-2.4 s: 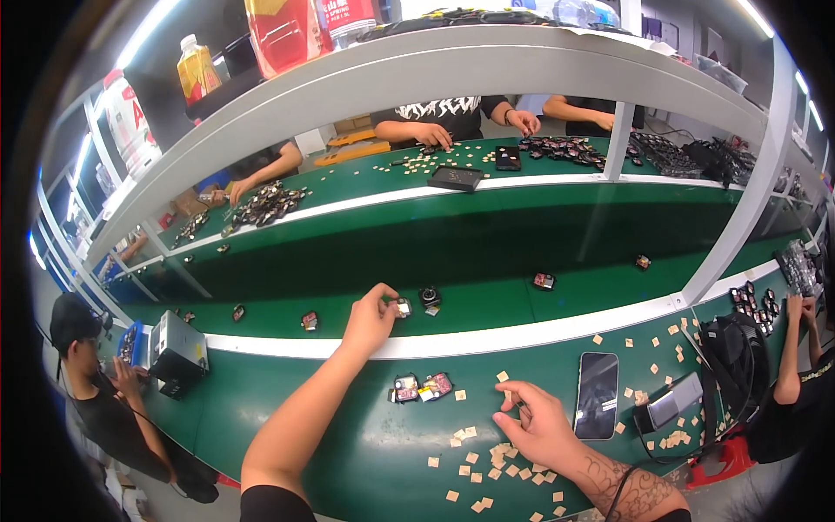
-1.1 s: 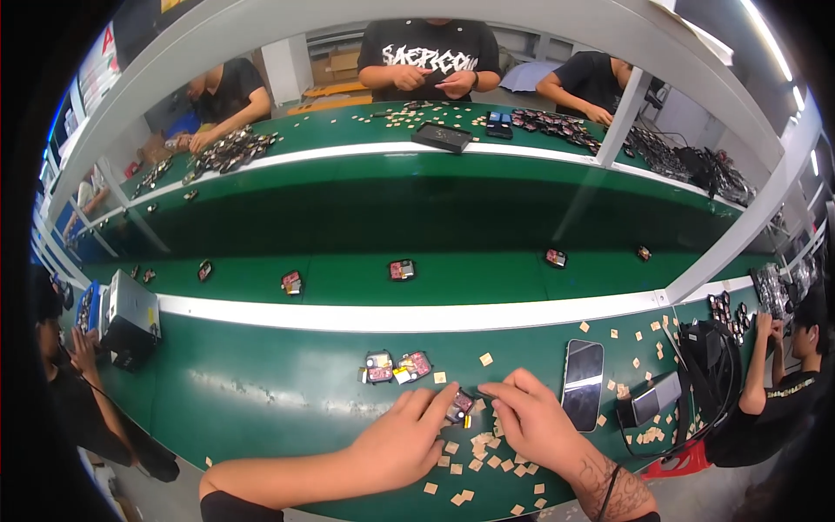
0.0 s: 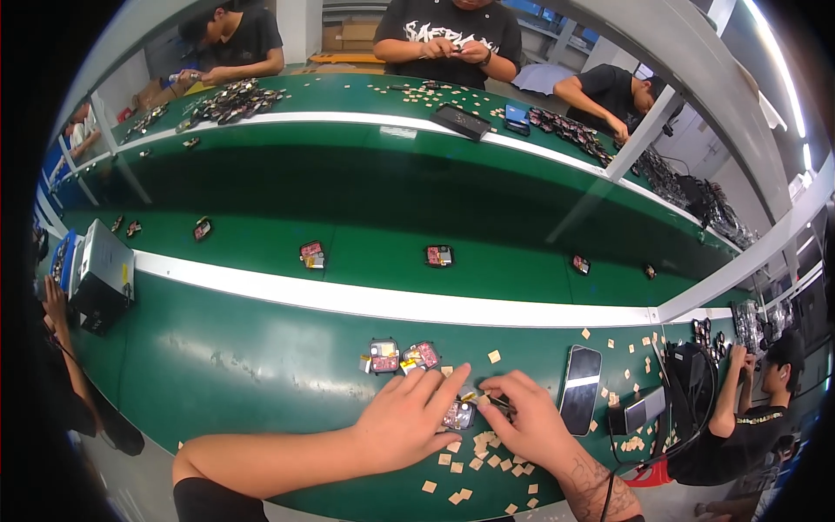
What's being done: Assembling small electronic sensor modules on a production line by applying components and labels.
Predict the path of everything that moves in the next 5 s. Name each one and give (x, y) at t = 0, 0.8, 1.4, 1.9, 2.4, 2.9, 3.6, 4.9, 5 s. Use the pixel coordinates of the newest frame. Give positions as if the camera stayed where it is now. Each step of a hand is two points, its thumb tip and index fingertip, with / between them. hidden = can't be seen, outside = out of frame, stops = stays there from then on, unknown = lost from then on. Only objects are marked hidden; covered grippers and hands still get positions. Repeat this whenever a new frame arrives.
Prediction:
small black sensor module with red circuit board: (458, 414) (463, 405) (466, 403) (465, 407) (472, 406) (486, 412) (532, 379) (520, 267) (520, 267)
left hand: (456, 438)/(468, 370) (453, 432)/(464, 417) (449, 430)/(466, 413) (458, 431)/(470, 402) (455, 429)/(466, 406) (449, 432)/(461, 411) (471, 369)/(473, 353) (456, 364)/(474, 343) (457, 398)/(477, 375)
right hand: (482, 405)/(487, 386) (494, 409)/(487, 395) (482, 415)/(473, 398) (475, 418)/(472, 403) (478, 416)/(478, 392) (485, 425)/(476, 399) (492, 393)/(497, 368) (513, 373)/(503, 367) (508, 377)/(497, 374)

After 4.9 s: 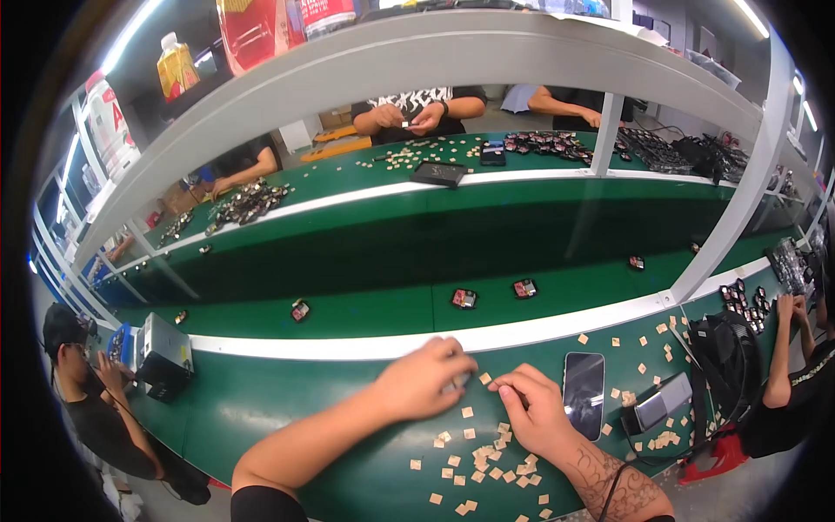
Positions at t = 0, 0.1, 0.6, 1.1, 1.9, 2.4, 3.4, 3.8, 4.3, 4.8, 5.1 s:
small black sensor module with red circuit board: hidden hidden (469, 424) (474, 423) (464, 424) (459, 429) (456, 414) (415, 295) stops
small black sensor module with red circuit board: (300, 311) (300, 311) (300, 311) (300, 311) (300, 311) (300, 311) (300, 311) (341, 310) (383, 308) (441, 414) (438, 416)
left hand: (457, 389)/(470, 369) (462, 419)/(477, 397) (453, 440)/(471, 406) (461, 440)/(467, 413) (458, 447)/(461, 434) (461, 446)/(463, 426) (459, 432)/(458, 406) (407, 299)/(401, 289) (382, 324)/(367, 287) (468, 442)/(475, 393) (468, 445)/(476, 397)
right hand: (502, 389)/(493, 385) (497, 393)/(487, 392) (479, 437)/(466, 428) (491, 431)/(482, 422) (492, 430)/(479, 418) (477, 435)/(471, 417) (469, 420)/(471, 406) (490, 395)/(497, 383) (496, 396)/(492, 387) (501, 433)/(495, 425) (491, 429)/(489, 421)

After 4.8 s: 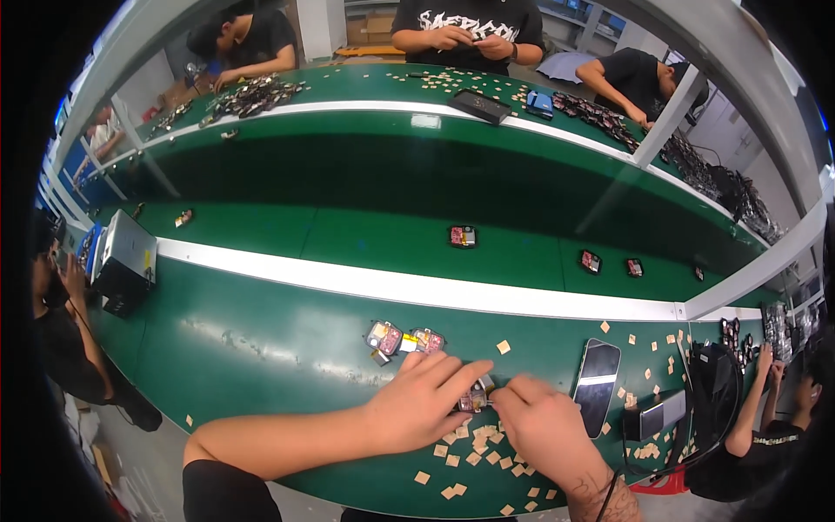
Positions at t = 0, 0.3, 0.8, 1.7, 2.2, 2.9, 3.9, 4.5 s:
small black sensor module with red circuit board: (474, 395) (464, 395) (468, 398) (468, 402) (460, 408) (494, 412) (442, 218) (442, 218)
small black sensor module with red circuit board: (427, 342) (427, 342) (427, 342) (427, 342) (427, 342) (427, 342) (464, 370) (481, 386)
thin black tweezers: hidden hidden (515, 396) (512, 405) (510, 409) hidden (523, 378) (523, 384)
left hand: (466, 416)/(490, 363) (465, 420)/(490, 369) (464, 425)/(483, 385) (459, 427)/(463, 414) (462, 425)/(470, 402) (471, 413)/(480, 390) (448, 380)/(482, 353) (462, 409)/(489, 361)
right hand: (505, 413)/(501, 403) (494, 407)/(495, 397) (487, 397)/(485, 378) (493, 418)/(482, 399) (482, 415)/(480, 396) (477, 404)/(482, 384) (507, 370)/(504, 367) (505, 397)/(496, 379)

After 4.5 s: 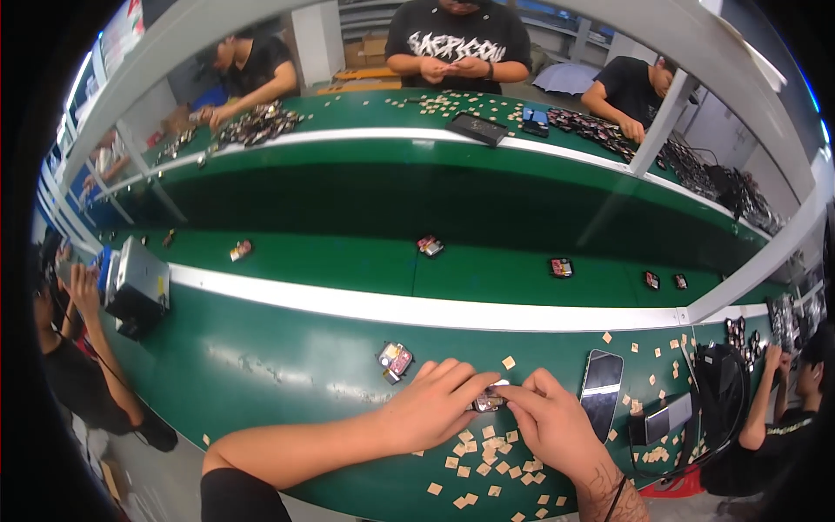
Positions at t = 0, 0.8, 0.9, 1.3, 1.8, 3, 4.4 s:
small black sensor module with red circuit board: (487, 399) (483, 400) (483, 400) (481, 399) (473, 389) (477, 404) (480, 393)
thin black tweezers: (527, 397) (527, 405) (527, 404) (516, 403) (503, 402) (518, 403) (512, 420)
left hand: (470, 423)/(494, 377) (474, 418)/(491, 382) (473, 418)/(489, 382) (470, 418)/(488, 382) (462, 411)/(479, 371) (464, 425)/(482, 396) (457, 446)/(480, 423)
right hand: (511, 410)/(501, 393) (512, 403)/(515, 396) (512, 404)/(514, 396) (509, 414)/(501, 398) (513, 417)/(505, 393) (499, 404)/(495, 392) (499, 427)/(495, 408)

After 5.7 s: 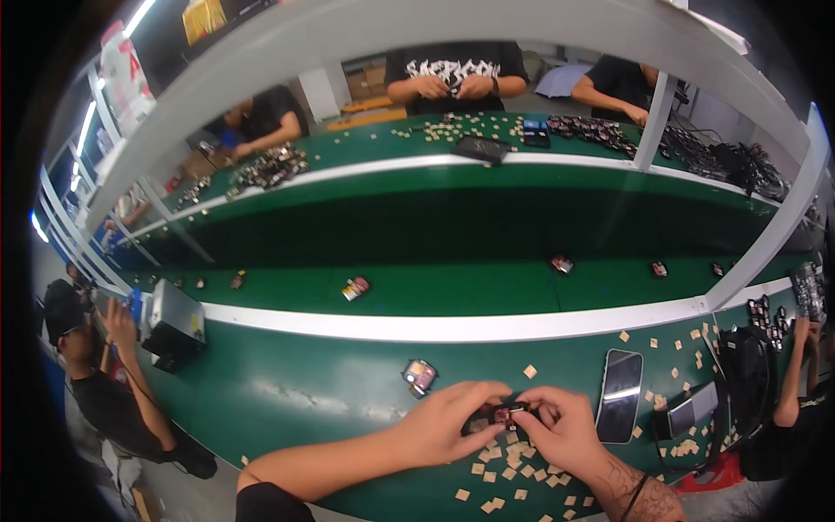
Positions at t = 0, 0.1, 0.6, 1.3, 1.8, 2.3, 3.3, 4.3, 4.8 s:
small black sensor module with red circuit board: (501, 415) (505, 403) (504, 275) stops
small black sensor module with red circuit board: (356, 287) (356, 287) (408, 334) (499, 407) (488, 397) (483, 398) (488, 397) (531, 412) (459, 295)
thin black tweezers: hidden hidden hidden (548, 385) (538, 396) (529, 406) (531, 406) hidden hidden
left hand: (500, 425)/(507, 400) (506, 408)/(510, 387) (385, 284)/(386, 265) (498, 426)/(510, 381) (501, 427)/(519, 388) (497, 425)/(511, 385) (497, 425)/(501, 410) (497, 418)/(502, 399) (438, 296)/(436, 289)
right hand: (513, 418)/(515, 405) (518, 410)/(521, 395) (548, 380)/(537, 375) (543, 392)/(540, 382) (534, 424)/(533, 416) (519, 409)/(517, 392) (517, 411)/(513, 398) (511, 402)/(515, 396) (528, 379)/(535, 363)

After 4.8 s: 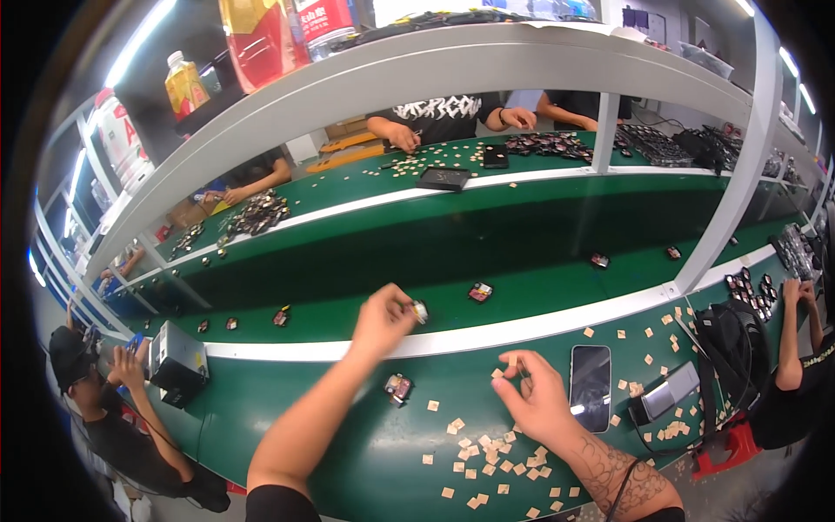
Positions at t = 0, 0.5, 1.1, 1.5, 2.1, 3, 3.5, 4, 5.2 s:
small black sensor module with red circuit board: (417, 312) (395, 302) stops
small black sensor module with red circuit board: (398, 388) (398, 388) (470, 416) (477, 417) (472, 419) (472, 421) (470, 418) (472, 426) (401, 305)
thin black tweezers: hidden (519, 388) hidden hidden hidden (508, 417) (498, 418) (507, 426) hidden
left hand: (414, 319)/(411, 313) (387, 388)/(408, 354) (482, 440)/(477, 382) (488, 442)/(488, 401) (484, 443)/(481, 404) (472, 444)/(476, 432) (467, 441)/(474, 430) (476, 442)/(472, 423) (403, 304)/(396, 297)
right hand: (498, 382)/(504, 367) (505, 385)/(502, 385) (506, 412)/(494, 403) (513, 439)/(503, 428) (496, 412)/(497, 398) (497, 425)/(498, 414) (494, 428)/(484, 416) (489, 431)/(484, 419) (506, 393)/(504, 389)

